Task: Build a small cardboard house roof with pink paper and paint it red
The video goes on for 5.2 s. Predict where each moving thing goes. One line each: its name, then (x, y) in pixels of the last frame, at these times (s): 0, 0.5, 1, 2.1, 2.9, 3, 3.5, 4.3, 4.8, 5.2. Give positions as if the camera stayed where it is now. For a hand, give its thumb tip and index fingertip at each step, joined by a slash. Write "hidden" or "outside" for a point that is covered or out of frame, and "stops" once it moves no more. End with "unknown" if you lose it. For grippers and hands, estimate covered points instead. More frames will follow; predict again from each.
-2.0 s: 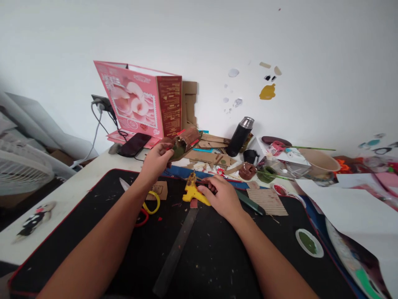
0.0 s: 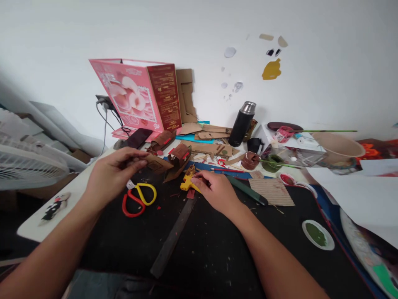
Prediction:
cardboard boat with house cabin: (178, 159) (178, 159) (178, 159) (190, 148) (202, 158) (202, 158) (203, 160) (203, 162) (203, 160) (203, 157)
pink cardboard piece: (157, 164) (190, 184) (199, 168) (205, 163) (201, 166) (201, 167) (201, 168) (200, 169) (199, 167) (197, 164)
left hand: (147, 160)/(146, 155) (170, 188)/(182, 190) (165, 169)/(158, 165) (174, 153)/(172, 150) (184, 165)/(180, 162) (185, 165)/(181, 163) (185, 167)/(181, 164) (186, 168)/(185, 166) (186, 165)/(183, 163) (183, 163)/(181, 161)
right hand: (191, 179)/(192, 181) (197, 172)/(197, 178) (208, 162)/(210, 170) (215, 159)/(215, 168) (208, 165)/(210, 171) (208, 165)/(210, 171) (205, 168)/(209, 173) (205, 168)/(210, 174) (203, 168)/(210, 176) (203, 170)/(206, 172)

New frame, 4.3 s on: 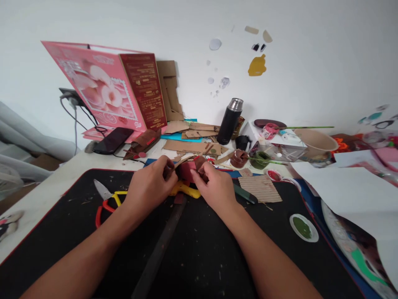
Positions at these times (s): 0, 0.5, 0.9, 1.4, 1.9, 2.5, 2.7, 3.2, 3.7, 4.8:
cardboard boat with house cabin: (191, 164) (191, 161) (192, 158) (193, 156) (192, 156) (194, 156) (195, 155) (194, 155) (195, 154) (194, 150)
pink cardboard piece: (188, 171) (186, 169) (184, 165) (185, 164) (186, 165) (186, 164) (185, 163) stops
left hand: (172, 171)/(171, 169) (171, 168)/(168, 165) (168, 166)/(165, 163) (169, 168)/(165, 164) (169, 167)/(165, 165) (168, 166)/(165, 164) (168, 166)/(166, 164) (166, 165)/(162, 163) (166, 166)/(162, 164) (163, 166)/(159, 164)

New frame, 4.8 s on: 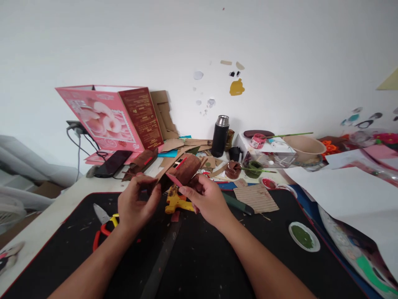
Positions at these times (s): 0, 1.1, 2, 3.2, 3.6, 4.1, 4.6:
left hand: (157, 185)/(154, 183) (167, 182)/(164, 182) (167, 182)/(163, 182) (165, 181)/(161, 181) (158, 180)/(155, 178) (161, 183)/(159, 181) (162, 184)/(161, 182)
right hand: (178, 187)/(185, 189) (185, 177)/(193, 191) (184, 177)/(193, 193) (186, 177)/(189, 191) (183, 183)/(191, 192) (183, 184)/(193, 192) (186, 183)/(195, 192)

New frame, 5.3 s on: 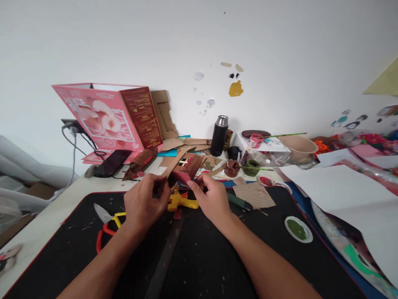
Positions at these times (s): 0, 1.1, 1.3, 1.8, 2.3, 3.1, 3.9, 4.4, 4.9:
left hand: (164, 182)/(163, 180) (167, 184)/(165, 182) (166, 184)/(165, 182) (165, 183)/(164, 180) (160, 181)/(158, 178) (171, 183)/(172, 171) (164, 179)/(169, 171) unknown
right hand: (189, 180)/(197, 190) (188, 181)/(194, 187) (189, 182)/(194, 188) (187, 182)/(194, 187) (199, 168)/(200, 182) (202, 165)/(202, 178) (201, 166)/(199, 174) stops

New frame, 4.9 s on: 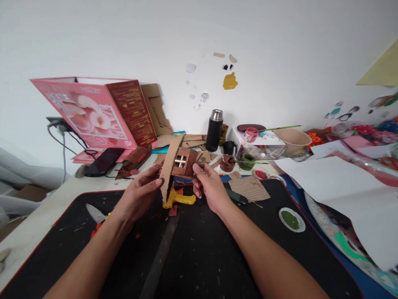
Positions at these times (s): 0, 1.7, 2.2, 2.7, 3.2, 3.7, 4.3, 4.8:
cardboard boat with house cabin: (178, 164) (175, 178) (168, 193) (158, 179) (149, 167) (139, 164) (134, 163) (142, 154)
yellow glue gun: (178, 198) (178, 198) (178, 198) (178, 198) (178, 198) (178, 198) (172, 198) (163, 192)
pink cardboard piece: hidden hidden hidden hidden (162, 160) (153, 154) (147, 153) (153, 143)
left hand: (164, 177)/(165, 163) (154, 162)/(163, 160) (152, 164)/(156, 173) unknown
right hand: (194, 163)/(195, 170) (194, 163)/(194, 172) (194, 163)/(192, 174) (224, 147)/(223, 163) (193, 166)/(202, 173) (179, 182)/(186, 186) (175, 207)/(180, 195) (166, 200)/(172, 190)

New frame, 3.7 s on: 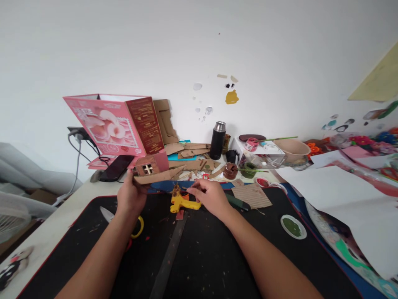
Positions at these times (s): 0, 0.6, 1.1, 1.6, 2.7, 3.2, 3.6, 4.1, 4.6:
cardboard boat with house cabin: (150, 170) (145, 169) (154, 161) (149, 162) hidden hidden (156, 168) (162, 169) (163, 166)
yellow glue gun: (183, 203) (180, 203) (171, 196) (156, 195) (160, 196) stops
pink cardboard piece: (162, 161) (157, 160) (163, 151) (161, 152) hidden hidden (169, 160) (175, 162) (175, 159)
paint-stained white card: (269, 148) (269, 148) (269, 148) (269, 148) (270, 146) (269, 146) (266, 145) (262, 144) (257, 142)
small pink paint cup: (252, 145) (252, 145) (252, 145) (252, 145) (252, 145) (252, 145) (253, 145) (253, 144) (269, 133)
thin green paintbrush: (277, 139) (277, 139) (277, 139) hidden hidden hidden (276, 139) (276, 138) (295, 131)
left hand: (132, 170)/(138, 165) (129, 169)/(135, 163) (131, 168)/(137, 166) (125, 165)/(134, 164) unknown
right hand: (187, 187)/(193, 191) (182, 212)/(186, 200) (174, 204)/(178, 195) (159, 201)/(166, 193) (263, 150)/(263, 162) (253, 147)/(261, 146) (249, 146)/(256, 146) (247, 144)/(254, 149) (265, 137)/(269, 144)

